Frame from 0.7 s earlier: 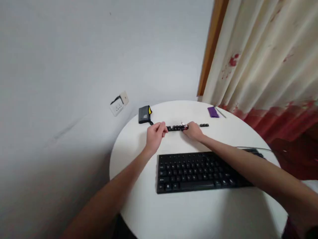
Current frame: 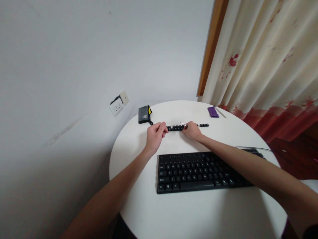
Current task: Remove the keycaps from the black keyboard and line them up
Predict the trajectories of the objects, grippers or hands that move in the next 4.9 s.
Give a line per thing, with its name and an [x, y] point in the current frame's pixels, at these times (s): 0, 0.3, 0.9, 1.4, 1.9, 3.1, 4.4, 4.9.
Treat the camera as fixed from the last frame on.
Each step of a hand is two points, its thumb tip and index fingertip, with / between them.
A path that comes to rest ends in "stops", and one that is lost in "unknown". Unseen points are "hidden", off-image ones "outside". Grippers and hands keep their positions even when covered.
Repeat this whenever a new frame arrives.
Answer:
wire keycap puller: [188, 126] [188, 126] [203, 116] [227, 140] [216, 149] [216, 150] [215, 150] [211, 157]
black keycap: hidden hidden hidden hidden hidden [211, 159] [198, 151] [194, 155]
left hand: [165, 123]/[168, 133] [165, 123]/[167, 133] [162, 121]/[164, 131] [161, 122]/[164, 132] [164, 124]/[166, 133] [165, 124]/[166, 133] [190, 147]/[192, 140] [194, 158]/[196, 152]
right hand: [184, 131]/[185, 131] [184, 131]/[184, 131] [197, 112]/[194, 122] [224, 127]/[218, 138] [212, 143]/[213, 153] [211, 144]/[210, 153] [208, 148]/[207, 151] [202, 156]/[199, 155]

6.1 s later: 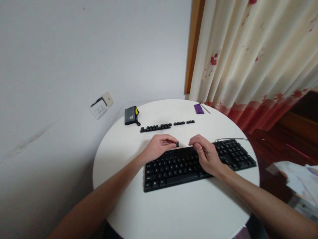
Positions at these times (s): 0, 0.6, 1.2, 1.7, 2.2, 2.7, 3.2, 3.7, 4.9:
wire keycap puller: [200, 147] [187, 150] [183, 126] [180, 125] [178, 124] [178, 124] [184, 117] [206, 121] [203, 141]
black keycap: [177, 144] [178, 149] [177, 129] [175, 129] [172, 127] stops
left hand: [177, 145]/[178, 143] [179, 151]/[180, 142] [135, 120]/[140, 121] [137, 119]/[142, 122] [138, 119]/[143, 123] [139, 119]/[144, 123] [139, 119]/[143, 123] [142, 121]/[147, 124] [145, 121]/[149, 125]
right hand: [196, 144]/[190, 147] [181, 153]/[180, 152] [178, 130]/[178, 129] [177, 131]/[178, 130] [175, 129]/[176, 129] [175, 129]/[175, 129] [179, 120]/[180, 124] [209, 111]/[199, 119] [199, 138]/[200, 147]

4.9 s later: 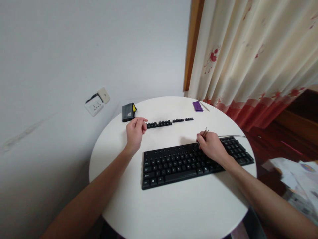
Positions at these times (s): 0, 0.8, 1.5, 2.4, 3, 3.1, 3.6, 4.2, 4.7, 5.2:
wire keycap puller: [202, 138] [203, 138] [204, 137] [194, 149] [192, 148] [192, 148] [193, 145] [198, 144] [185, 149] [184, 123]
black keycap: [198, 149] [198, 149] [198, 149] [177, 148] [175, 148] [175, 148] [177, 146] [175, 143] [176, 147] [178, 125]
left hand: [143, 119]/[147, 122] [142, 118]/[147, 122] [143, 119]/[147, 122] [176, 153]/[179, 144] [176, 154]/[179, 146] [176, 153]/[177, 146] [176, 149]/[178, 146] [176, 147]/[176, 143] [177, 151]/[175, 147] [153, 122]/[159, 132]
right hand: [198, 135]/[199, 145] [198, 135]/[199, 144] [199, 134]/[200, 142] [186, 150]/[183, 149] [185, 149]/[183, 148] [185, 148]/[183, 148] [187, 144]/[186, 146] [196, 139]/[189, 143] [179, 153]/[176, 148] [179, 127]/[180, 126]

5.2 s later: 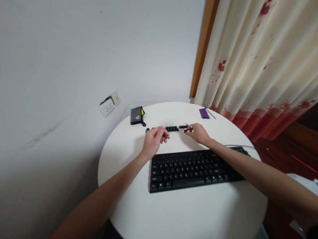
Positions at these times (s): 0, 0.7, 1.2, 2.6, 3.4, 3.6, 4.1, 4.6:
wire keycap puller: [191, 129] [187, 128] [185, 127] [185, 126] [223, 136] [221, 148] [214, 150] [217, 148]
left hand: [164, 126]/[168, 136] [162, 126]/[165, 137] [162, 125]/[165, 136] [162, 126]/[165, 137] [152, 121]/[156, 131] [152, 122]/[156, 131] stops
right hand: [186, 133]/[187, 131] [184, 134]/[185, 133] [183, 132]/[183, 132] [182, 132]/[182, 132] [223, 126]/[216, 137] [217, 139]/[215, 148] [207, 146]/[208, 154] [210, 144]/[211, 152]

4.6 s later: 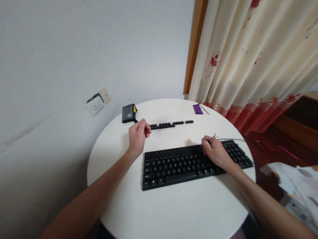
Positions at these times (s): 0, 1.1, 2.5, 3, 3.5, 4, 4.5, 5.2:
wire keycap puller: [209, 143] [192, 129] [183, 143] [187, 139] [182, 144] [183, 137] [184, 124] [181, 122]
black keycap: [203, 151] [179, 136] [173, 143] [174, 141] [173, 138] [175, 136] [178, 128] [176, 126]
left hand: [144, 120]/[149, 130] [169, 135]/[170, 132] [172, 145]/[177, 143] [173, 143]/[175, 140] [172, 141]/[173, 138] [169, 136]/[169, 136] [157, 128]/[160, 133] [157, 128]/[160, 133]
right hand: [202, 139]/[203, 147] [184, 127]/[184, 133] [178, 140]/[179, 145] [182, 136]/[182, 142] [177, 143]/[173, 139] [176, 138]/[176, 137] [180, 130]/[180, 129] [178, 128]/[179, 128]

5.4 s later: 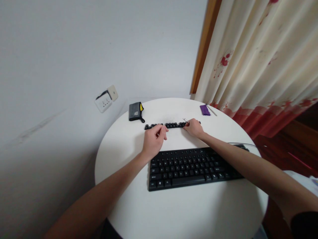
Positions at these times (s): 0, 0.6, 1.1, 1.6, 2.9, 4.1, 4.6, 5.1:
wire keycap puller: [188, 123] [188, 123] [216, 115] [230, 146] [221, 146] [226, 146] [197, 139] [198, 149]
black keycap: hidden hidden hidden hidden [216, 154] [216, 152] [183, 143] [183, 149]
left hand: [165, 128]/[168, 133] [165, 128]/[168, 133] [165, 127]/[168, 133] [167, 128]/[170, 133] [171, 132]/[172, 137] [171, 132]/[173, 138] [182, 144]/[188, 136] [184, 150]/[187, 145]
right hand: [185, 128]/[186, 128] [185, 128]/[185, 129] [215, 105]/[206, 117] [226, 137]/[226, 146] [213, 143]/[217, 151] [222, 138]/[222, 146] [190, 136]/[189, 143] [188, 146]/[187, 152]

